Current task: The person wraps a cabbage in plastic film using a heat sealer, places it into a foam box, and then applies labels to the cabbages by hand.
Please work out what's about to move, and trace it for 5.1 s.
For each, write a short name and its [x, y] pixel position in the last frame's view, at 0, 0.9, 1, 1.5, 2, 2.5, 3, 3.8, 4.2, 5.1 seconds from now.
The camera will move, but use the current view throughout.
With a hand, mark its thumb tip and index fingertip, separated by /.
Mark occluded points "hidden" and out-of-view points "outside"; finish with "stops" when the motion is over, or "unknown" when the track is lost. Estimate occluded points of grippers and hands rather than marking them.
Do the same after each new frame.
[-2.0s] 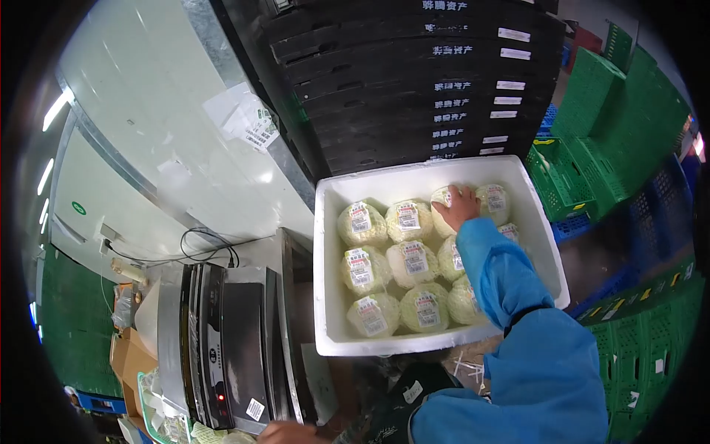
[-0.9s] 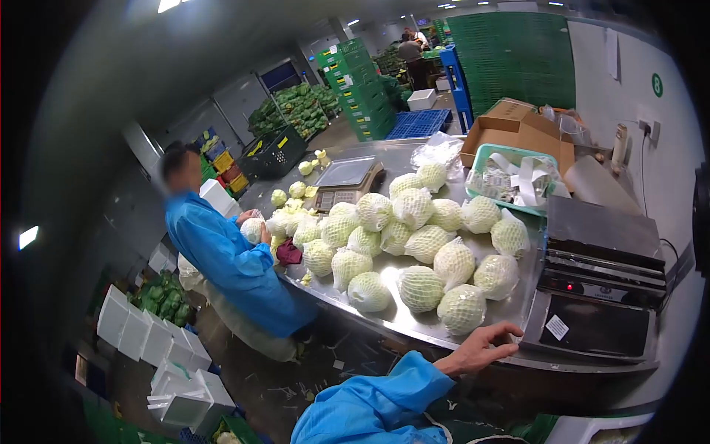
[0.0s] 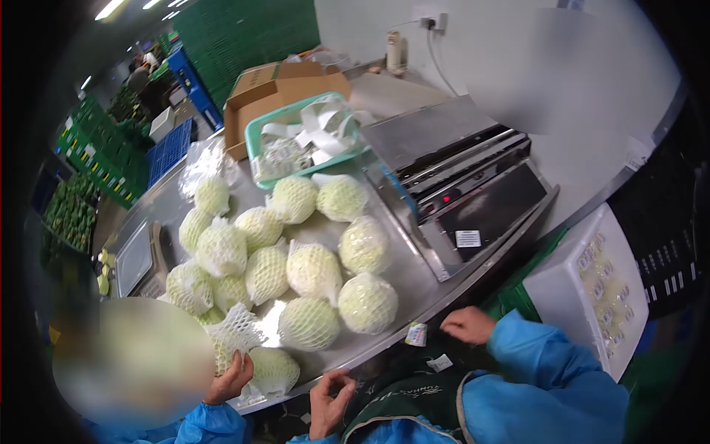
sheet of small green stickers: hidden hidden hidden hidden [252, 127] [272, 134] [268, 135] [258, 87] [236, 192] [338, 252]
tangled white strip of printed labels: [311, 137] [311, 137] [311, 137] [314, 133] [301, 125] [307, 140] stops
left hand: [354, 385]/[348, 373] [278, 191]/[267, 183] [252, 172]/[243, 171] [281, 147]/[265, 148] [311, 147]/[303, 137] [271, 147]/[259, 146] [268, 148]/[256, 149] [158, 228]/[161, 223] [230, 234]/[259, 225] [313, 241]/[316, 233]
right hand: [448, 326]/[446, 323] [464, 300]/[460, 299] [464, 293]/[459, 293] [388, 193]/[386, 192] [262, 123]/[263, 122] [292, 133]/[291, 122] [290, 130]/[292, 128] [280, 88]/[271, 83] [299, 183]/[271, 180] [367, 262]/[363, 262]

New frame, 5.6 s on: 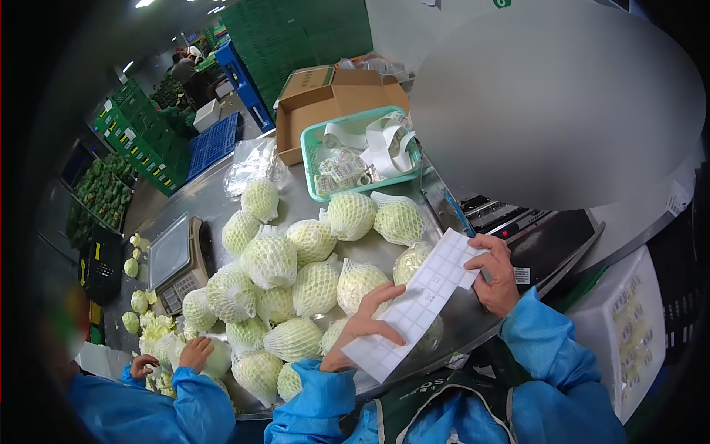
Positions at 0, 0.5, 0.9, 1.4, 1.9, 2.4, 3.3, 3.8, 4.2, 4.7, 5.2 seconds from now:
sheet of small green stickers: [415, 306] [407, 296] [361, 290] [283, 249] [284, 245] [286, 248] [277, 231] [272, 233] [294, 230] [307, 226] [321, 227]
sheet of small green stickers: hidden hidden hidden hidden hidden [355, 113] [321, 138] [338, 161] [330, 175] [336, 186] [330, 206]
tangled white strip of printed labels: [366, 153] [366, 153] [366, 153] [366, 146] [381, 147] stops
left hand: [397, 352]/[405, 344] [391, 342]/[393, 336] [350, 303]/[351, 295] [262, 248]/[255, 240] [283, 242]/[278, 234] [281, 243]/[275, 236] [276, 224]/[268, 218] [261, 225]/[253, 218] [274, 211]/[276, 207] [285, 205]/[294, 201] [292, 203]/[304, 200]
right hand: [482, 274]/[471, 268] [468, 263]/[457, 257] [439, 263]/[435, 256] [326, 158]/[321, 156] [324, 162]/[322, 145] [359, 114]/[358, 115] [326, 176]/[322, 174] [345, 189]/[336, 185] [351, 205]/[338, 197] [363, 210]/[347, 204] [358, 232]/[342, 226]

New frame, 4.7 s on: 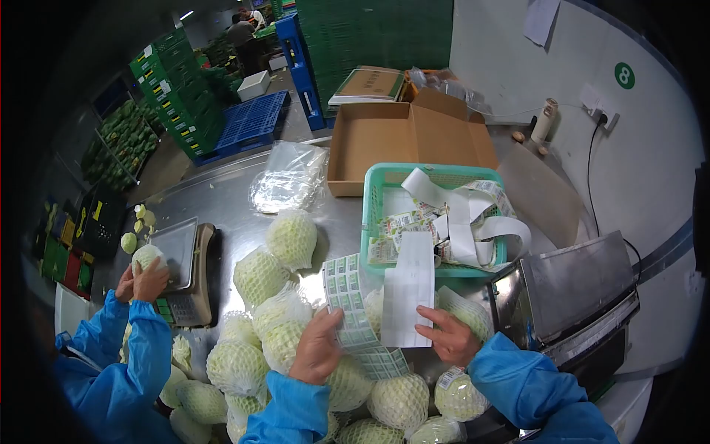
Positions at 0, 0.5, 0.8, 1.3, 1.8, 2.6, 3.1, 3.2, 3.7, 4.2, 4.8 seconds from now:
sheet of small green stickers: [355, 324] [372, 326] [347, 308] [409, 214] [418, 246] [418, 246] hidden hidden hidden hidden hidden
sheet of small green stickers: [410, 291] [396, 316] [421, 305] [503, 350] [472, 416] outside outside outside hidden hidden hidden
left hand: [336, 310]/[348, 297] [346, 306]/[362, 297] [322, 282]/[343, 270] [379, 191]/[386, 185] [459, 400]/[463, 393] outside outside outside unknown
right hand: [438, 334]/[422, 326] [424, 361]/[409, 354] [449, 365]/[437, 359] [516, 396]/[510, 389] outside outside unknown

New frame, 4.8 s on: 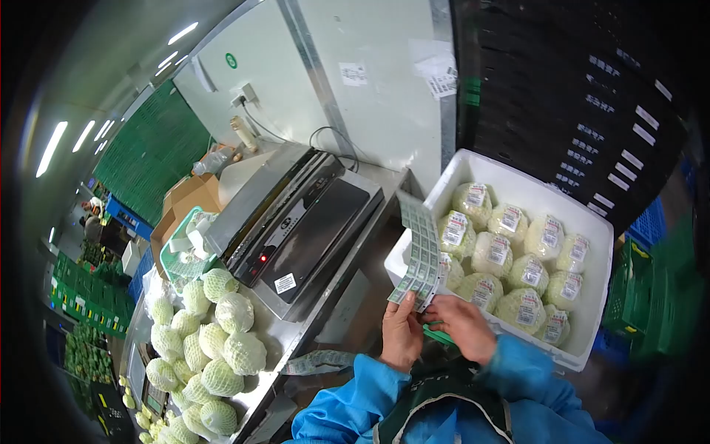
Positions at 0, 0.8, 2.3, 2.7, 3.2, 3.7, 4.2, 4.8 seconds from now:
sheet of small green stickers: [419, 253] [445, 280] [459, 299] [427, 279] [403, 221] [429, 224] [443, 219] [447, 210]
left hand: [407, 296]/[409, 284] [438, 323]/[405, 282] [457, 285]/[455, 286] [424, 259]/[422, 263] [398, 212]/[396, 216] [434, 213]/[431, 213] [448, 208]/[444, 207] [450, 192]/[450, 192]
right hand: [446, 299]/[435, 302] [473, 311]/[469, 290] [484, 285]/[480, 279] [478, 229]/[475, 231] [488, 186]/[489, 188] [497, 200]/[496, 203] [491, 208]/[494, 204] [470, 199]/[481, 188]

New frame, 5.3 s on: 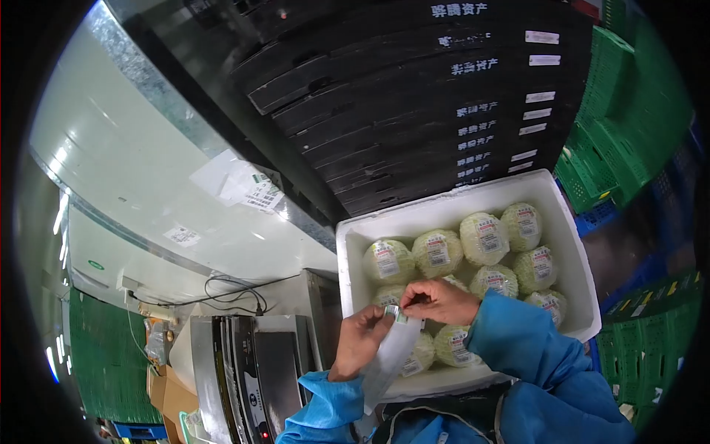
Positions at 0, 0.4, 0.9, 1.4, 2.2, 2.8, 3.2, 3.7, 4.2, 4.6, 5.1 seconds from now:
sheet of small green stickers: [390, 353] [395, 347] [396, 345] [391, 349] [400, 355] [441, 353] [471, 306] [470, 296] [471, 317] [477, 313] [482, 320]
left hand: [390, 319]/[389, 324] [398, 317]/[398, 317] [399, 316]/[397, 319] [392, 318]/[390, 323] [408, 314]/[408, 316] [452, 326]/[451, 320] [443, 306]/[460, 302] [446, 299]/[457, 285] [460, 305]/[455, 295] [462, 293]/[454, 296] [481, 287]/[477, 292]
right hand: [406, 313]/[404, 310] [446, 266]/[446, 266] [458, 248]/[460, 247] [458, 259]/[464, 242] [438, 282]/[429, 275] [510, 227]/[510, 230] [508, 237]/[496, 239] [495, 292]/[488, 272] [491, 299]/[488, 280] [498, 302]/[498, 302] [508, 293]/[507, 292]

